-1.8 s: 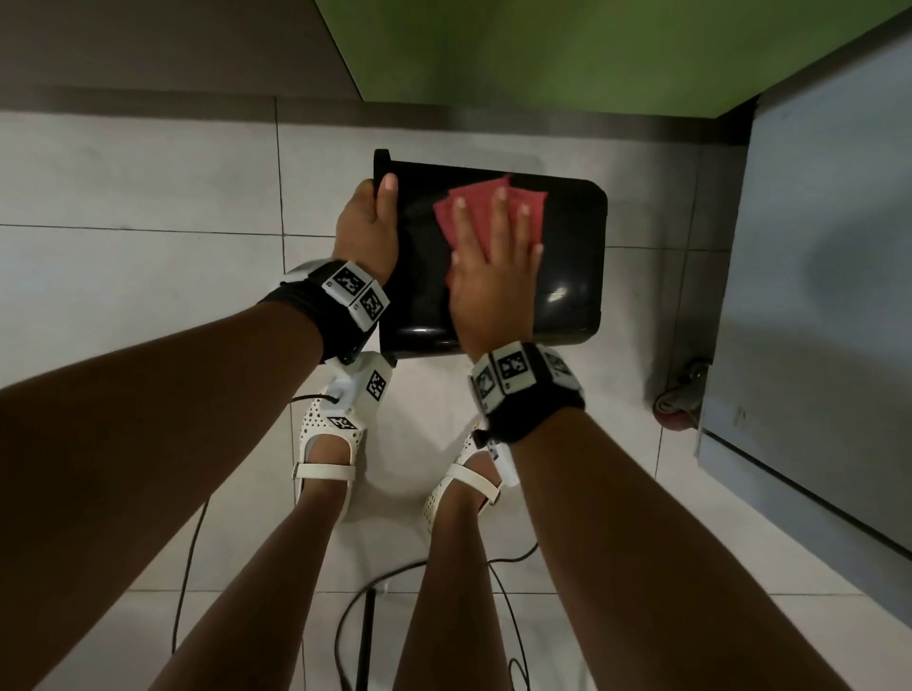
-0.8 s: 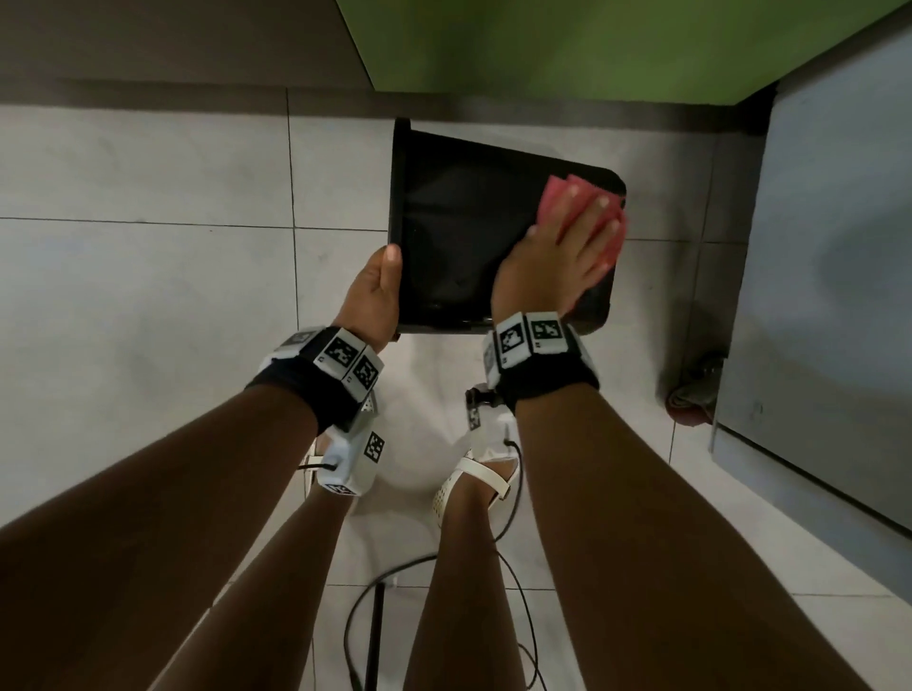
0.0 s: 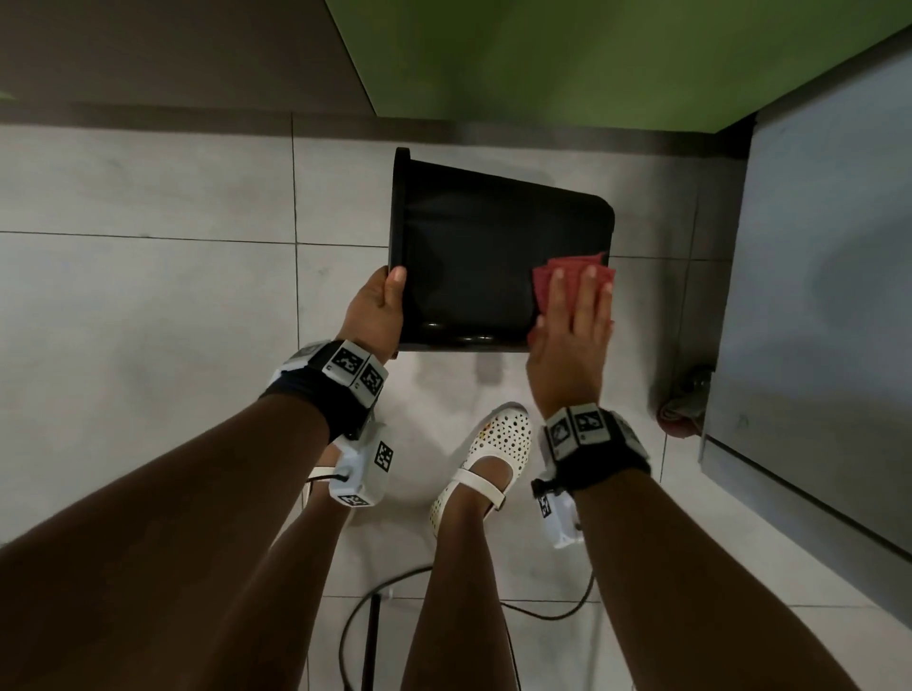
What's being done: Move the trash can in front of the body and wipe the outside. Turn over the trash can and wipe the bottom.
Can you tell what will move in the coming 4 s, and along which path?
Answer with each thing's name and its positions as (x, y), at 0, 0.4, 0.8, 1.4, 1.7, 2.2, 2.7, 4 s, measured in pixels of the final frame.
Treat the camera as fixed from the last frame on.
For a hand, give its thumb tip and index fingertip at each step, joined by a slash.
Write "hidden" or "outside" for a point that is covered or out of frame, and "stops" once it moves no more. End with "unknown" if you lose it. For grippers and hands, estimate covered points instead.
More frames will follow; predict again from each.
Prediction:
black plastic trash can: (499, 256) (497, 256) (495, 255) (486, 265) (483, 251) (490, 244) (485, 249) (488, 276)
red cleaning cloth: (573, 289) (547, 286) (482, 288) (596, 235) (584, 225) (471, 242) (599, 240) (637, 274)
left hand: (400, 263)/(411, 281) (403, 258)/(415, 277) (399, 253)/(414, 276) (398, 189)/(410, 232) (402, 218)/(414, 227) (397, 192)/(406, 218) (394, 210)/(400, 229) (355, 270)/(361, 261)
right hand: (542, 317)/(561, 274) (494, 300)/(527, 258) (463, 344)/(457, 287) (583, 266)/(618, 215) (571, 257)/(589, 208) (444, 293)/(444, 241) (598, 249)/(604, 228) (667, 249)/(667, 229)

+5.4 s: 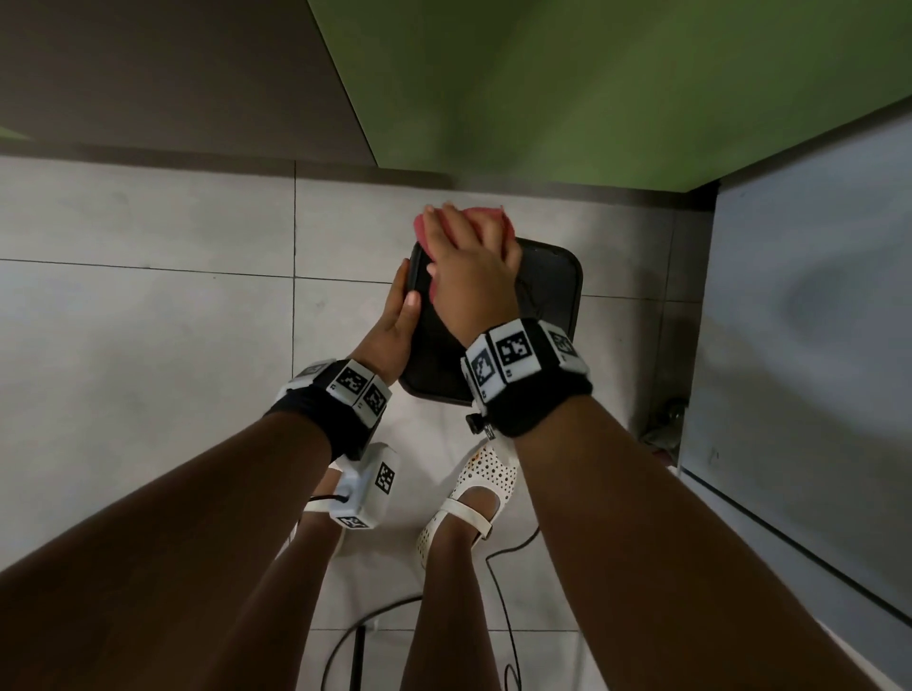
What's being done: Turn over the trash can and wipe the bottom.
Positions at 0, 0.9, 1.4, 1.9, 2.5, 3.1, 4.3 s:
black plastic trash can: (489, 316) (488, 315) (491, 320) (489, 317) (488, 315) (474, 333) (478, 333)
red cleaning cloth: (463, 231) (513, 231) (439, 236) (449, 230) (559, 241) (447, 239) (473, 227)
left hand: (417, 287)/(404, 261) (413, 290)/(403, 254) (410, 291)/(403, 257) (406, 293)/(399, 259) (410, 291)/(395, 255) (398, 296)/(404, 268) (394, 298)/(400, 272)
right hand: (433, 265)/(426, 204) (505, 250)/(523, 203) (417, 259)/(413, 220) (427, 256)/(425, 215) (549, 254)/(583, 239) (429, 267)/(428, 229) (459, 249)/(473, 202)

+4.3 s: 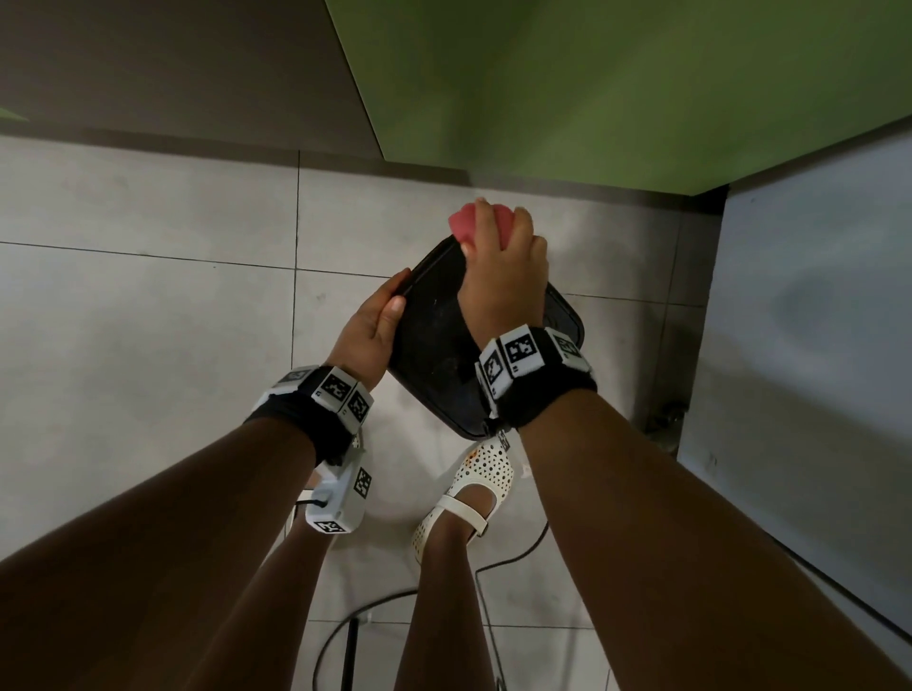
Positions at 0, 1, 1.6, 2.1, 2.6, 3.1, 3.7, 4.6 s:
black plastic trash can: (482, 333) (481, 329) (481, 328) (485, 326) (494, 320) (504, 333) (508, 332) (513, 332)
red cleaning cloth: (480, 225) (524, 249) (471, 276) (514, 270) (454, 241) (446, 255) (545, 259) (463, 249)
left hand: (398, 295)/(404, 268) (399, 294)/(409, 265) (401, 292)/(412, 265) (408, 293)/(417, 260) (417, 324)/(420, 290) (422, 286)/(424, 257) (431, 299)/(423, 266) (437, 295)/(429, 255)
right hand: (466, 247)/(481, 200) (507, 264)/(547, 264) (425, 276)/(459, 212) (521, 246)/(560, 218) (445, 216)/(470, 207) (434, 241)/(468, 173) (557, 251)/(569, 241) (441, 252)/(463, 234)

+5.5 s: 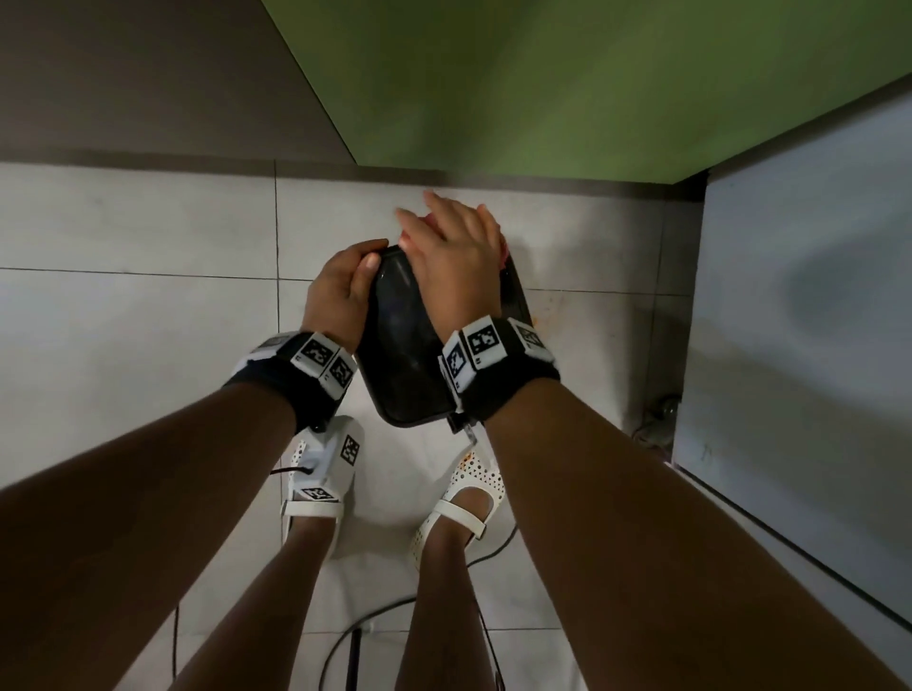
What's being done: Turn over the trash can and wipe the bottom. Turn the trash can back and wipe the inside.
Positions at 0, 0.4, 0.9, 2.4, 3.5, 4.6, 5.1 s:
black plastic trash can: (445, 328) (448, 325) (449, 326) (454, 297) (475, 297) (483, 326) (476, 332)
red cleaning cloth: (450, 235) (499, 237) (483, 245) (472, 230) (570, 330) (580, 412) hidden
left hand: (372, 256)/(384, 244) (367, 254)/(385, 245) (366, 255)/(385, 243) (375, 263)/(374, 238) (379, 230)/(409, 271) (439, 438)/(420, 335) unknown
right hand: (407, 234)/(403, 226) (477, 236)/(499, 213) (457, 260)/(492, 220) (440, 243)/(468, 185) (568, 307)/(555, 315) (564, 394)/(554, 355) unknown

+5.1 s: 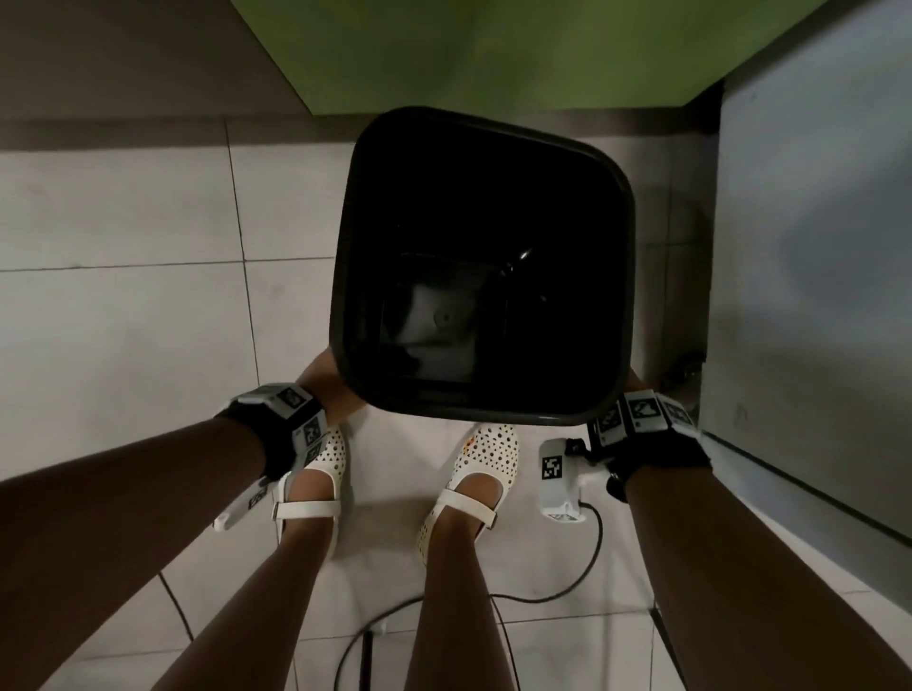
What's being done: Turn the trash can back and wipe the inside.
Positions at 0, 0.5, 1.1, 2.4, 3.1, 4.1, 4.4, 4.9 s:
black plastic trash can: (462, 294) (459, 303) (456, 304) (460, 298) (458, 288) (445, 304) stops
red cleaning cloth: hidden hidden (373, 146) (409, 158) (519, 136) (540, 219) (554, 223) (503, 193)

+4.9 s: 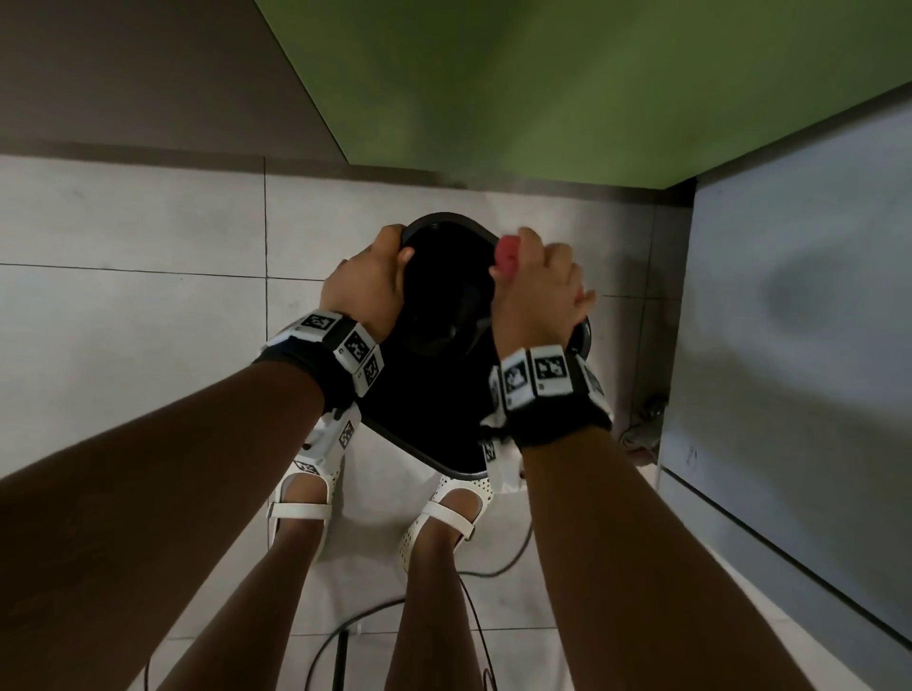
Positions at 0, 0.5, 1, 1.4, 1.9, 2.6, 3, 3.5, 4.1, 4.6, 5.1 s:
black plastic trash can: (459, 342) (468, 326) (444, 349) (449, 342) (465, 335) (470, 353) (467, 357) (473, 351) (483, 345) stops
red cleaning cloth: (510, 256) (543, 242) (461, 215) (539, 286) (567, 291) (539, 247) (483, 248) (495, 234) (562, 267) (499, 240) (545, 238)
left hand: (408, 244)/(401, 235) (397, 263)/(365, 211) (420, 240)/(415, 231) (423, 242)/(413, 238) (415, 259)/(407, 221) (451, 250)/(445, 249) (451, 251)/(455, 246) (441, 261)/(438, 243) (422, 238)/(424, 234) (421, 239)/(423, 228) (411, 270)/(403, 252)
right hand: (497, 271)/(524, 228) (540, 265)/(542, 228) (445, 246)/(431, 206) (521, 302)/(554, 262) (556, 310)/(563, 269) (531, 262)/(548, 220) (477, 263)/(474, 215) (488, 251)/(488, 199) (554, 291)/(573, 236) (476, 254)/(479, 205) (545, 262)/(545, 209)

